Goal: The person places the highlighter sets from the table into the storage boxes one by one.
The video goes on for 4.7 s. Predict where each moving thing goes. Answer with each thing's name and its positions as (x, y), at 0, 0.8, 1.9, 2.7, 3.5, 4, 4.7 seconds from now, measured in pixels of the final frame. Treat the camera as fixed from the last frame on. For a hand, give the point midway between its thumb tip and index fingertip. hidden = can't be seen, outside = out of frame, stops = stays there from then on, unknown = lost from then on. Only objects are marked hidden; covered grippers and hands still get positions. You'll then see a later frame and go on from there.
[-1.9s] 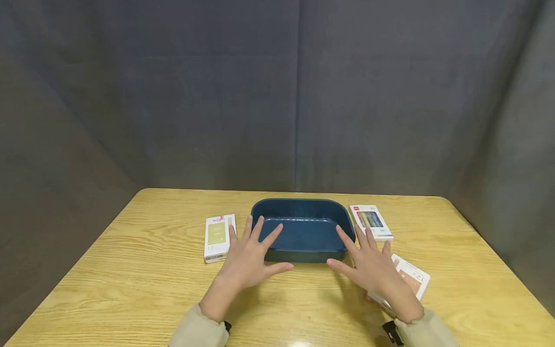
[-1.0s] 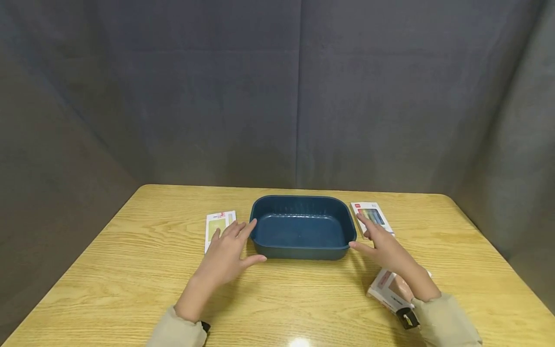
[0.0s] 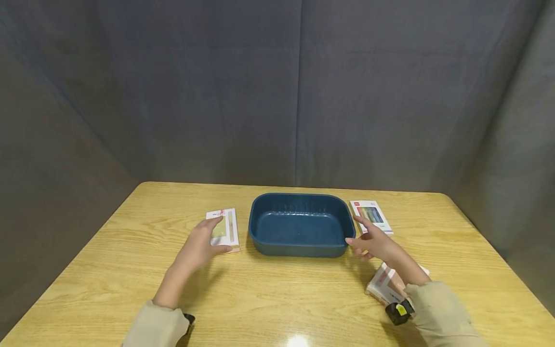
left hand: (230, 229) (225, 231) (233, 228) (230, 227) (232, 229) (224, 216) (222, 213)

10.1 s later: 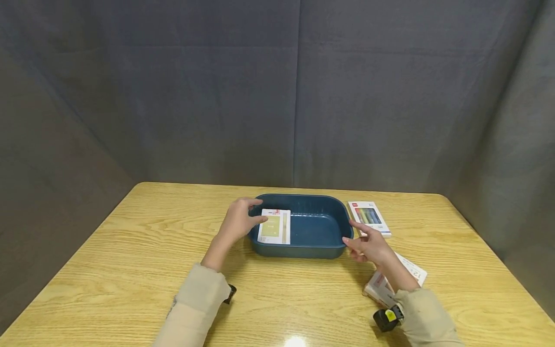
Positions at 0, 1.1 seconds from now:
left hand: (267, 208) (258, 217)
right hand: (343, 226) (363, 240)

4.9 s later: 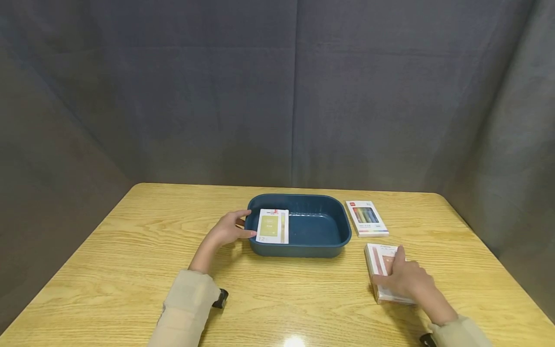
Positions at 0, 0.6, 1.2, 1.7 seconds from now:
white highlighter box with pink-orange label: (389, 274) (390, 270) (390, 269) (386, 255)
right hand: (382, 256) (387, 254) (394, 250) (395, 241)

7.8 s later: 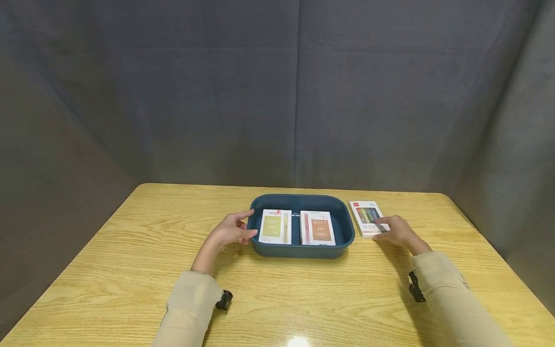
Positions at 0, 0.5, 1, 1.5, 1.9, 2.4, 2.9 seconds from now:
right hand: (370, 227) (372, 228) (373, 230) (377, 217) (380, 215) (383, 217) (387, 210)

